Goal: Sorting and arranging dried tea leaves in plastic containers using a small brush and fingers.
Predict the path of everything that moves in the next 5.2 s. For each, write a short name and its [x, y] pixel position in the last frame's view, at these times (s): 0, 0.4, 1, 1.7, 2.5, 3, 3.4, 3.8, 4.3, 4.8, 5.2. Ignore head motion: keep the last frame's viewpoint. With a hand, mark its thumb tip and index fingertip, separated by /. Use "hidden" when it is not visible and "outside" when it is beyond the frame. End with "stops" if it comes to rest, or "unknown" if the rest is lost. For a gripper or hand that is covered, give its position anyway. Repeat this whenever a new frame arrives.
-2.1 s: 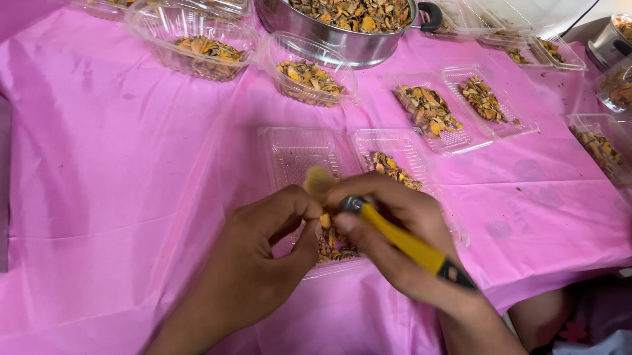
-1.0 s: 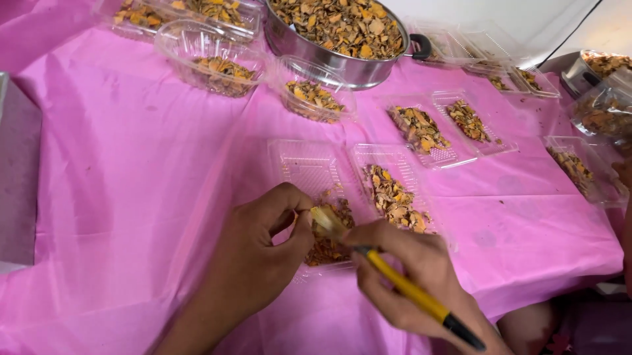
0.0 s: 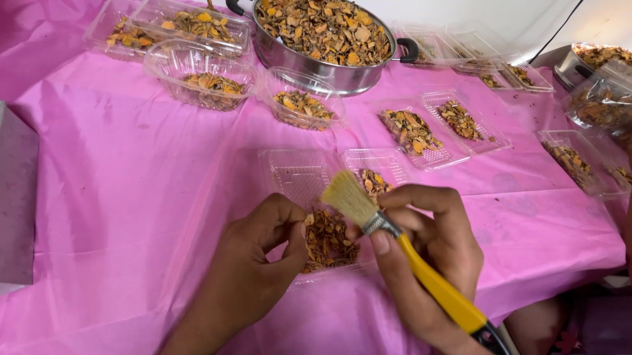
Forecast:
yellow-handled brush: [413, 260] [362, 281] [361, 239] [380, 241] [369, 234] [387, 274] [366, 287] [352, 236] [358, 241] [379, 265] [393, 239]
dried orange leaf piece: hidden hidden hidden hidden [320, 230] [314, 226] [310, 224] [305, 221] [308, 226] [291, 219] [297, 219]
left hand: [301, 236]/[298, 237] [299, 225]/[294, 235] [312, 237]/[313, 244] [289, 229]/[294, 225] [308, 238]/[316, 237] [293, 226]/[294, 244] [287, 229]/[288, 242] [291, 225]/[293, 242] [300, 235]/[306, 234] [283, 225]/[276, 241] [285, 228]/[282, 239]
right hand: [378, 233]/[389, 203] [339, 261]/[338, 249] [316, 224]/[310, 224] [354, 242]/[339, 239] [332, 234]/[327, 229] [362, 264]/[358, 239] [349, 274]/[333, 255] [322, 228]/[320, 216] [319, 235]/[317, 230] [347, 251]/[342, 234] [361, 220]/[343, 216]

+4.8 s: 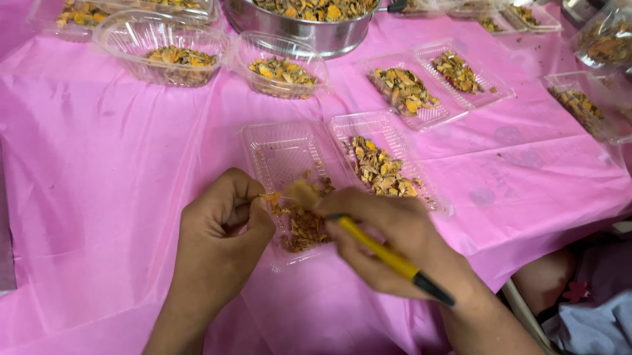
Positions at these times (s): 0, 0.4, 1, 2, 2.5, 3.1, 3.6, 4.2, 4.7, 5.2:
yellow-handled brush: [363, 239] [376, 210] [437, 162] [359, 203] [343, 198] [347, 204] [339, 218] [349, 226] [345, 225] [395, 238]
left hand: [262, 205]/[255, 223] [265, 208]/[260, 220] [266, 207]/[274, 199] [273, 205]/[275, 193] [274, 204]/[278, 203] [297, 212]/[301, 216] [292, 210]/[300, 217] [291, 213]/[293, 227] [292, 211]/[308, 200] [288, 209]/[305, 206]
right hand: [329, 226]/[321, 209] [339, 192]/[321, 190] [400, 157]/[396, 158] [316, 209]/[315, 206] [306, 211]/[306, 207] [305, 211]/[308, 207] [313, 220]/[304, 214] [314, 209]/[309, 200] [307, 207]/[309, 197] [361, 229]/[375, 190]

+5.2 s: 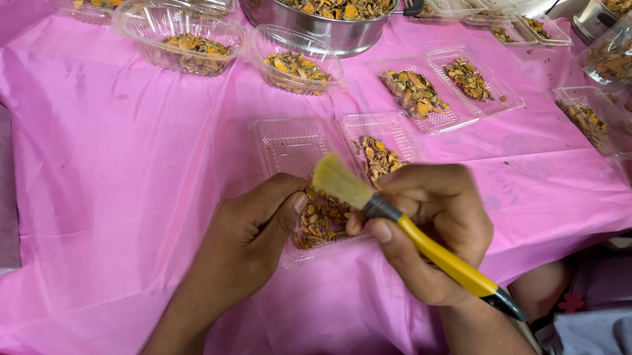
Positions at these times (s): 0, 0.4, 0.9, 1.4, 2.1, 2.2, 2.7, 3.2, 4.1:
yellow-handled brush: [413, 234] [399, 240] [364, 212] [359, 209] [401, 233] [378, 248] [375, 189] [392, 204] [366, 186]
dried orange leaf piece: [308, 191] [305, 187] [307, 195] [308, 197] [288, 189] hidden hidden hidden hidden
left hand: [302, 201]/[318, 200] [296, 197]/[315, 195] [304, 203]/[315, 210] [302, 208]/[308, 210] [283, 203]/[285, 213] [281, 199]/[283, 208] [293, 199]/[298, 206] [281, 193]/[291, 191] [309, 201]/[316, 197]
right hand: [378, 223]/[394, 185] [355, 230]/[349, 225] [314, 204]/[315, 185] [313, 202]/[312, 202] [365, 230]/[371, 200] [337, 235]/[325, 224] [327, 182]/[325, 181] [360, 211]/[344, 208] [324, 186]/[321, 180]

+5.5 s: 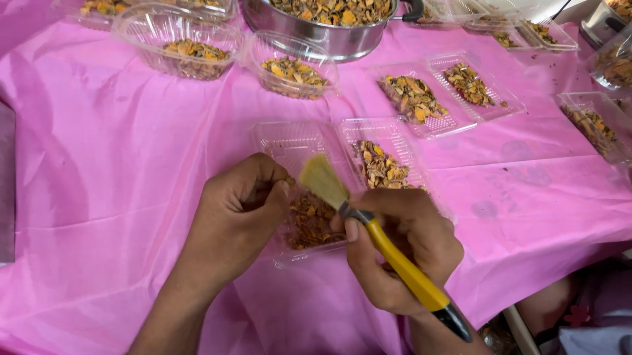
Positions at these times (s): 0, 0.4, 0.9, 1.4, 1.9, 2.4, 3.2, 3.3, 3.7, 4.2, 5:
yellow-handled brush: [381, 242] [352, 231] [351, 221] [355, 223] [393, 245] [343, 209] [328, 205] [317, 203] [330, 194] [350, 190] [385, 260]
dried orange leaf piece: [291, 182] [303, 199] [310, 208] [311, 209] [295, 189] [299, 193] hidden hidden hidden hidden hidden
dried orange leaf piece: hidden hidden hidden hidden hidden hidden hidden hidden hidden [298, 191] [282, 182]
left hand: [284, 190]/[282, 203] [293, 205]/[292, 220] [306, 213]/[302, 233] [308, 222]/[309, 231] [288, 199]/[292, 208] [301, 206]/[304, 214] [277, 193]/[280, 208] [276, 192]/[276, 210] [276, 197]/[276, 208] [297, 204]/[305, 212] [278, 202]/[276, 209]
right hand: [342, 230]/[345, 214] [321, 212]/[316, 203] [320, 218]/[321, 203] [317, 210]/[317, 202] [363, 229]/[366, 200] [301, 199]/[301, 196] [288, 216]/[294, 217] [292, 213]/[288, 214] [295, 195]/[294, 205] [302, 194]/[302, 192] [340, 237]/[336, 228]

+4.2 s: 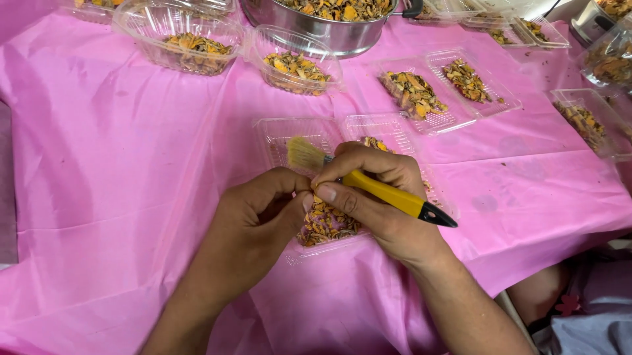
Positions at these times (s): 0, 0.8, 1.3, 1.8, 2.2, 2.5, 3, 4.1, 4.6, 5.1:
yellow-handled brush: [367, 183] [402, 252] [386, 259] [353, 207] [371, 204] [421, 234] [413, 244] [420, 185] [353, 207] [366, 203]
dried orange leaf piece: [313, 185] [295, 176] [289, 173] [305, 191] [312, 194] [304, 184] [295, 178] hidden hidden hidden
left hand: [310, 198]/[319, 206] [289, 197]/[290, 203] [285, 188]/[279, 204] [302, 196]/[302, 216] [310, 205]/[314, 212] [300, 196]/[300, 208] [291, 190]/[293, 200] [296, 201]/[294, 194] [296, 199]/[290, 198] [302, 201]/[307, 205]
right hand: [319, 188]/[319, 186] [357, 230]/[353, 221] [342, 238]/[336, 228] [316, 204]/[313, 187] [322, 197]/[317, 188] [382, 208]/[374, 178] [366, 210]/[359, 206] [403, 175]/[367, 165] [317, 216]/[317, 211] [317, 200]/[311, 194]

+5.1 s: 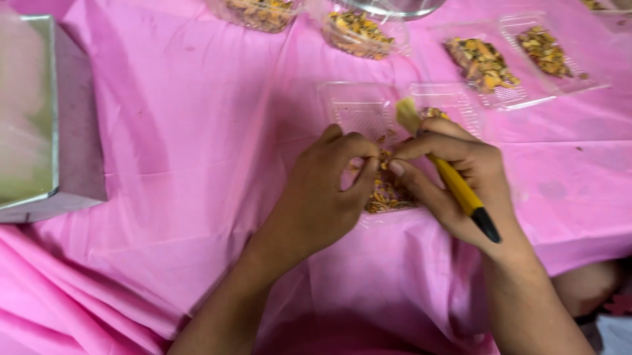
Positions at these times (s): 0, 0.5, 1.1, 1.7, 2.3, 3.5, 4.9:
yellow-handled brush: [446, 172] [454, 174] [477, 215] [479, 152] [473, 166] [552, 149] [535, 184]
dried orange leaf piece: [385, 156] [384, 146] [409, 122] [428, 128] [417, 144] hidden hidden
left hand: [373, 165]/[376, 171] [372, 163]/[375, 170] [399, 127]/[412, 141] [409, 129]/[415, 146] [407, 159]/[408, 161] [357, 141]/[359, 142] [384, 160]/[380, 163]
right hand: [390, 165]/[385, 159] [406, 148]/[398, 142] [436, 187]/[436, 181] [446, 131]/[444, 120] [423, 148]/[424, 138] [507, 123]/[496, 128] [495, 142]/[522, 112]

